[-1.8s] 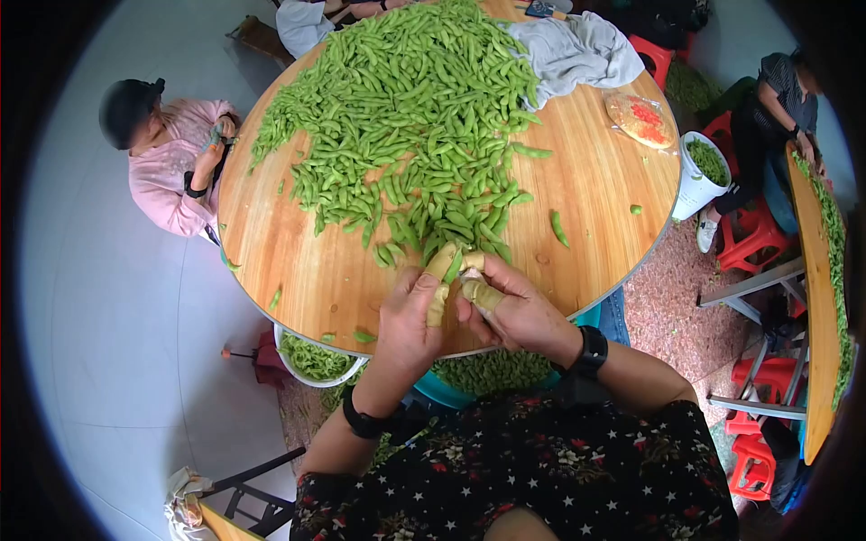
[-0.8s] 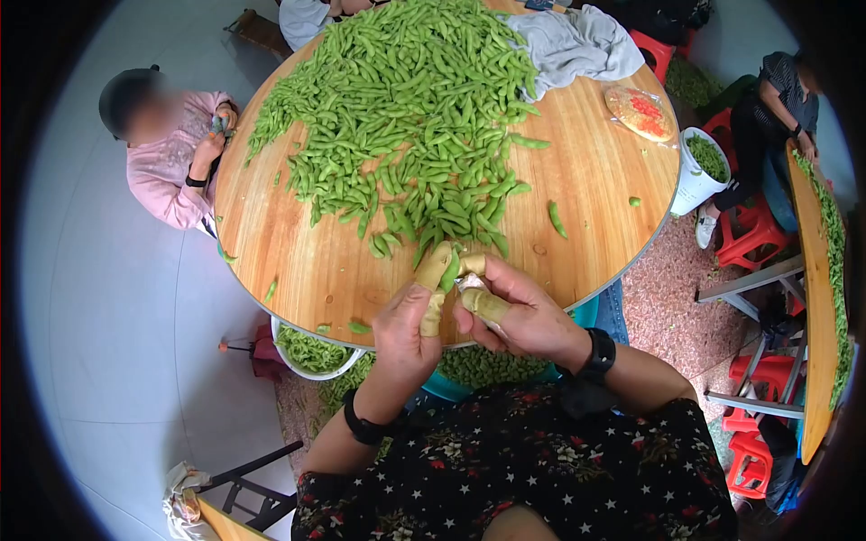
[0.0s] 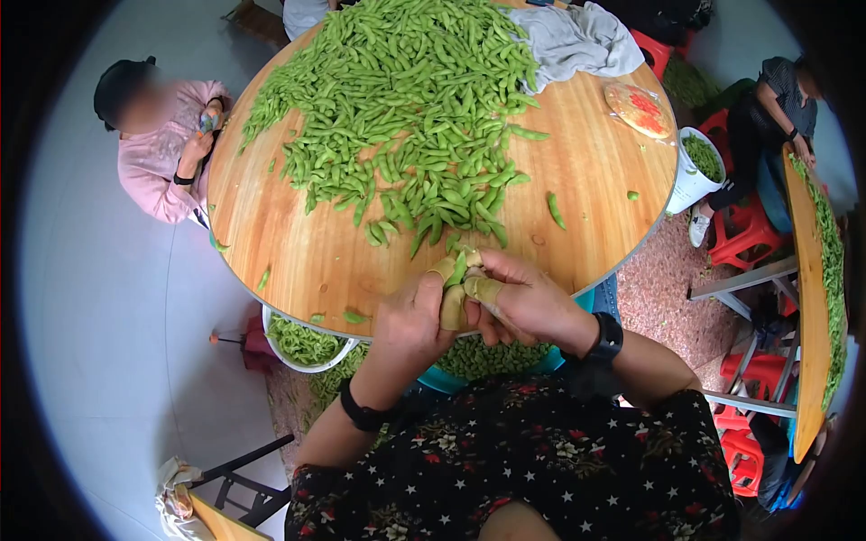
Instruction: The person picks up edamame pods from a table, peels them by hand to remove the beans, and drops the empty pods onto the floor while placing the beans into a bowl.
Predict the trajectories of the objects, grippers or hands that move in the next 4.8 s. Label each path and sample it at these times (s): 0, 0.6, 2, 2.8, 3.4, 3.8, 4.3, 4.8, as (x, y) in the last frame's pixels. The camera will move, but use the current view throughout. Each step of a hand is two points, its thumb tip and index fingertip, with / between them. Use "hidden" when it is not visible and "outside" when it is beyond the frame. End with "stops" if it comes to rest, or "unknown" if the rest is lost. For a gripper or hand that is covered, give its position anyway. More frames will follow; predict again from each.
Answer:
small knife with wrapped handle: (474, 273) (499, 273) (506, 276) (506, 267) (500, 268) (492, 275) (496, 288) (497, 283)
green edamame pod: (457, 269) (474, 273) (481, 290) (469, 319) (460, 341) (457, 346) (465, 344) (472, 336)
green edamame pod: hidden hidden (482, 311) (464, 279) (468, 268) (471, 272) (475, 277) (470, 284)
left hand: (459, 294)/(451, 273) (464, 286)/(464, 269) (462, 300)/(464, 279) (448, 292)/(446, 279) (449, 287)/(455, 251) (452, 292)/(461, 254) (464, 296)/(458, 265) (450, 290)/(457, 284)
right hand: (467, 282)/(461, 291) (489, 288)/(478, 275) (499, 293)/(492, 285) (481, 286)/(476, 273) (493, 275)/(479, 274) (489, 284)/(478, 290) (488, 282)/(476, 294) (482, 296)/(481, 302)

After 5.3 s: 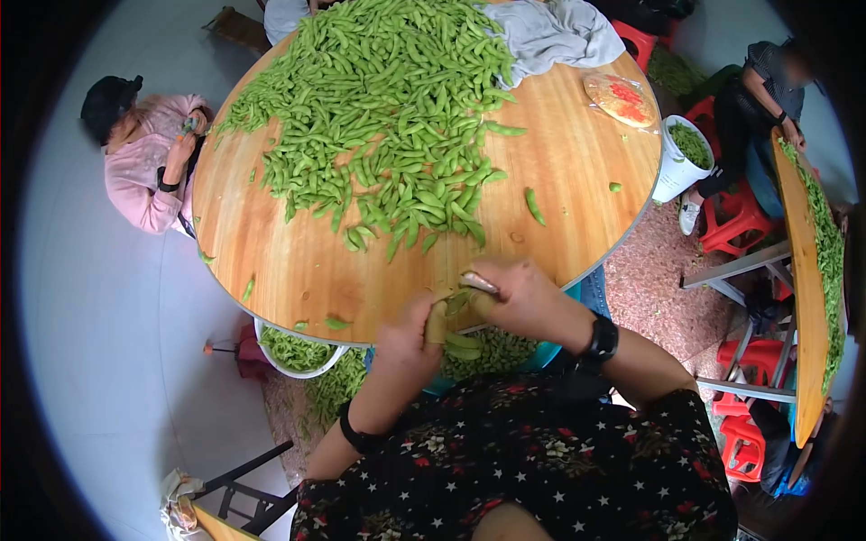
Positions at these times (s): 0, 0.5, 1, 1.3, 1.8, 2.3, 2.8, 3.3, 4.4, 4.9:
small knife with wrapped handle: (479, 283) (511, 237) (538, 198) (505, 230) (484, 239) (451, 266) (454, 266) (460, 278) (458, 291) (457, 280)
green edamame pod: (463, 346) (328, 405) hidden hidden hidden hidden hidden hidden hidden hidden
green edamame pod: (457, 300) (323, 380) hidden hidden hidden hidden hidden hidden hidden hidden
curved green edamame pod: (533, 206) (533, 206) (500, 222) (475, 234) (428, 257) (431, 262) (435, 259) (446, 271) (446, 279) (434, 276)
left hand: (440, 312)/(445, 301) (311, 380)/(312, 367) (347, 362)/(343, 344) (428, 321)/(424, 296) (419, 285)/(416, 267) (418, 288)/(416, 276) (423, 287)/(421, 269) (430, 305)/(435, 275) (425, 302)/(431, 272) (418, 298)/(424, 270)
right hand: (471, 300)/(476, 284) (485, 297)/(489, 286) (540, 205)/(542, 191) (483, 237)/(469, 240) (458, 244)/(440, 233) (444, 274)/(432, 280) (451, 271)/(435, 269) (455, 288)/(440, 291) (448, 295)/(432, 296) (456, 286)/(442, 287)

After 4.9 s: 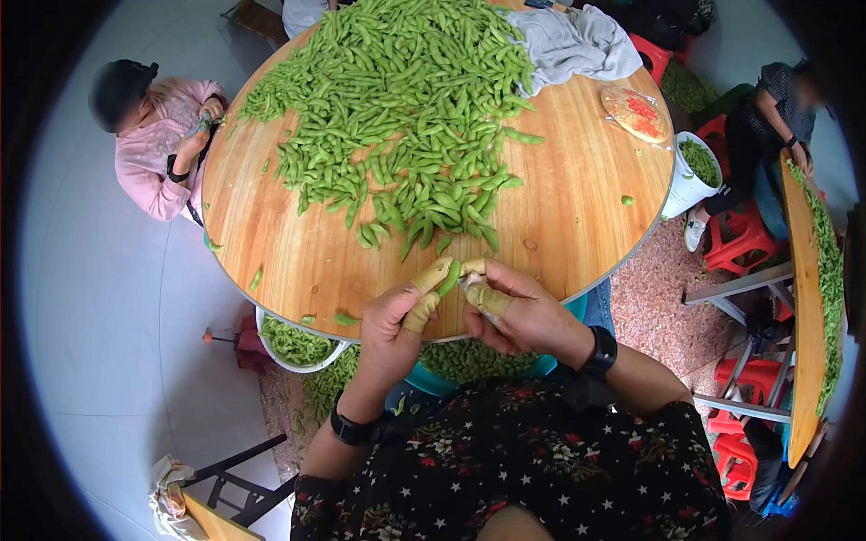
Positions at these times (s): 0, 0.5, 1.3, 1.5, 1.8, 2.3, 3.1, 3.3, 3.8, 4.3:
small knife with wrapped handle: (472, 283) (483, 276) (480, 267) (485, 268) (489, 265) (486, 270) (482, 285) (501, 284) (498, 270) (503, 281)
curved green edamame pod: (449, 277) (452, 283) (456, 291) (459, 282) (465, 272) (468, 282) (466, 291) (469, 283) (467, 295) (468, 294)
left hand: (431, 299)/(439, 271) (434, 297)/(447, 279) (453, 300)/(454, 302) (446, 293)/(451, 296) (455, 303)/(455, 295) (451, 298)/(455, 305) (461, 310)/(463, 305) stops
right hand: (471, 289)/(456, 289) (478, 279)/(467, 279) (460, 283)/(465, 290) (462, 284)/(458, 284) (465, 286)/(462, 276) (463, 295)/(466, 284) (475, 298)/(474, 275) (496, 298)/(487, 282) (473, 291)/(477, 283) (474, 298)/(468, 291)

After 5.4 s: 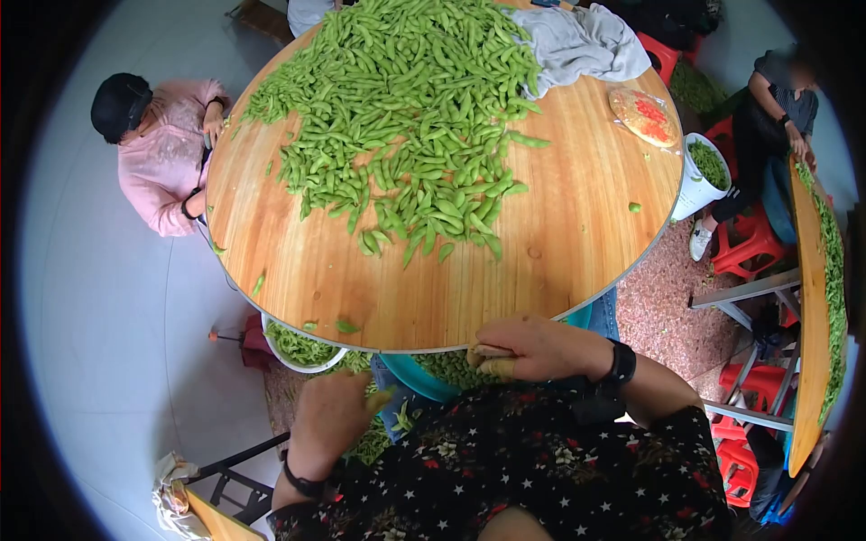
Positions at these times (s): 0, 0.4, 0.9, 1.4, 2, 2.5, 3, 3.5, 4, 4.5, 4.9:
small knife with wrapped handle: (492, 352) (483, 298) (485, 282) (489, 287) (492, 303) (488, 306) (488, 297) (491, 282) (495, 284) (478, 358) (491, 313)
green edamame pod: hidden hidden (458, 260) (462, 282) (466, 298) (472, 319) (470, 305) (473, 290) (466, 296) hidden hidden
left hand: (387, 391)/(381, 386) (438, 214)/(450, 205) (447, 270)/(456, 251) (446, 286)/(448, 269) (453, 307)/(457, 292) (445, 333)/(444, 332) (437, 334)/(446, 325) (459, 308)/(458, 306) (456, 315)/(463, 300) (356, 318)/(352, 302) (398, 266)/(409, 244)
right hand: (480, 363)/(482, 356) (475, 307)/(482, 327) (480, 290)/(462, 267) (483, 293)/(471, 298) (492, 323)/(481, 302) (483, 311)/(484, 329) (478, 305)/(473, 320) (474, 299)/(474, 296) (472, 307)/(472, 299) (478, 368)/(478, 363) (483, 330)/(471, 325)

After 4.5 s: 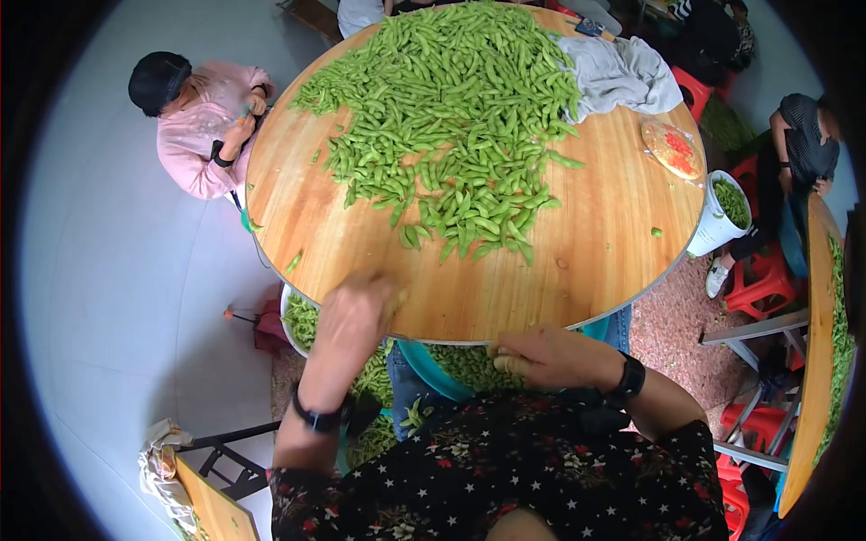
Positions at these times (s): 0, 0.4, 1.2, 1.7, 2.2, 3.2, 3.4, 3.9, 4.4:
small knife with wrapped handle: (503, 352) (521, 310) (516, 314) (516, 314) (520, 320) (529, 297) (521, 290) (528, 278) (529, 287)
green edamame pod: hidden (454, 247) (494, 308) (496, 309) (505, 333) (505, 296) (503, 299) (489, 289) (498, 304)
left hand: (393, 302)/(391, 286) (440, 257)/(452, 239) (478, 315)/(483, 291) (482, 316)/(487, 298) (489, 335)/(492, 329) (472, 323)/(483, 311) (485, 315)/(481, 312) (474, 301)/(471, 300) (486, 320)/(479, 320)
right hand: (502, 360)/(502, 357) (512, 323)/(501, 319) (514, 324)/(503, 309) (523, 329)/(514, 312) (518, 325)/(507, 342) (512, 296)/(508, 294) (507, 300)/(504, 294) (499, 288)/(499, 283) (504, 300)/(505, 307)

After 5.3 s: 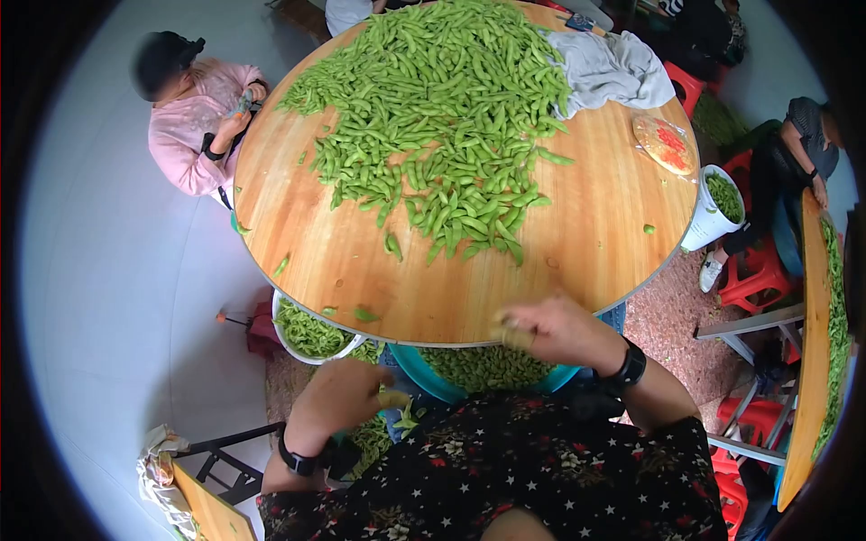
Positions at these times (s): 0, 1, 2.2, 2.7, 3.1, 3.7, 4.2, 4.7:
small knife with wrapped handle: (511, 322) (494, 271) (503, 315) (498, 319) (524, 314) (518, 308) (516, 314) (521, 326)
green edamame pod: hidden (483, 253) (484, 304) (480, 307) (499, 323) (501, 332) (501, 338) (481, 315)
left hand: (401, 399)/(386, 388) (464, 269)/(470, 247) (462, 311)/(484, 290) (466, 315)/(469, 311) (482, 333)/(474, 330) (501, 350)/(497, 330) (494, 341)/(500, 323) (473, 327)/(477, 318)
right hand: (493, 345)/(496, 334) (493, 275)/(477, 253) (503, 312)/(486, 316) (497, 324)/(487, 328) (501, 336)/(512, 313) (507, 329)/(501, 321) (502, 331)/(492, 329) (500, 340)/(501, 320)

